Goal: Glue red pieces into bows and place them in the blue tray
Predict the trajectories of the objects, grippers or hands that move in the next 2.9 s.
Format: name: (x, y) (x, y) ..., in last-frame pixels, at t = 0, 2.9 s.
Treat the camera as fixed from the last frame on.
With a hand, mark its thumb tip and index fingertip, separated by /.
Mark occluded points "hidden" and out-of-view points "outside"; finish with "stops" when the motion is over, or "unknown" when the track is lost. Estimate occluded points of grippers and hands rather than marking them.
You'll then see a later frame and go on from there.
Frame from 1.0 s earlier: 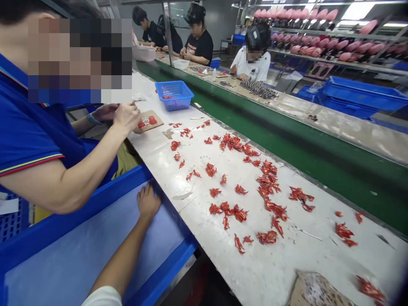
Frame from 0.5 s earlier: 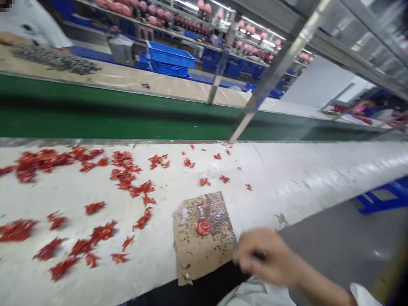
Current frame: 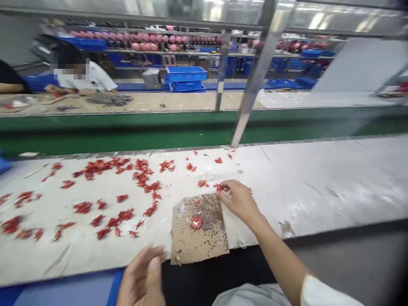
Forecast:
red plastic bow: (219, 187) (178, 201)
left hand: (156, 265)/(144, 246) (127, 253)/(123, 246)
right hand: (220, 194)/(219, 190) (185, 205)/(177, 199)

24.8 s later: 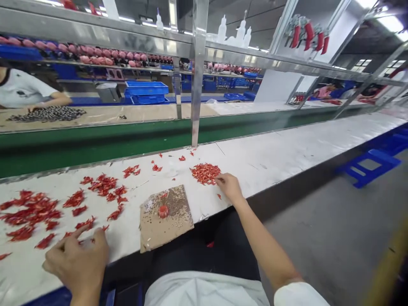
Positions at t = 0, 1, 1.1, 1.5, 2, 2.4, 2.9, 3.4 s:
red plastic bow piece: (105, 228) (105, 228) (105, 228) (108, 224) (105, 227) (92, 232) (92, 232) (148, 222)
small red plastic piece: hidden hidden hidden (189, 190) (164, 202) (158, 210) (158, 212) (146, 216)
left hand: (96, 230)/(86, 227) (86, 241)/(80, 236) (91, 238)/(85, 232) (112, 216)/(110, 211) (104, 221)/(99, 218) (95, 229)/(85, 228) (87, 233)/(83, 231) (142, 220)/(150, 217)
right hand: (219, 179)/(216, 180) (202, 190)/(203, 192) (202, 190)/(203, 190) (186, 191)/(190, 190) (164, 201)/(165, 203) (161, 207)/(159, 210) (163, 210)/(159, 212) (145, 214)/(143, 217)

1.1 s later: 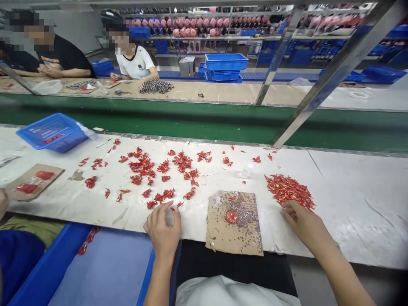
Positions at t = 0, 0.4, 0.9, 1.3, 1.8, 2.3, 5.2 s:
red plastic bow piece: (180, 205) (185, 199) (187, 205) (177, 205) (178, 205) (233, 234) hidden
small red plastic piece: hidden (271, 208) (246, 214) (234, 215) (235, 219) (238, 233) hidden
left hand: (176, 209)/(172, 202) (190, 196)/(188, 189) (190, 205)/(184, 196) (182, 207)/(174, 200) (178, 209)/(173, 203) (233, 235)/(234, 228) (111, 106)/(119, 117)
right hand: (283, 211)/(282, 209) (270, 209)/(270, 205) (247, 213)/(245, 213) (237, 214)/(234, 215) (241, 221)/(236, 220) (244, 238)/(240, 239) (256, 228)/(254, 229)

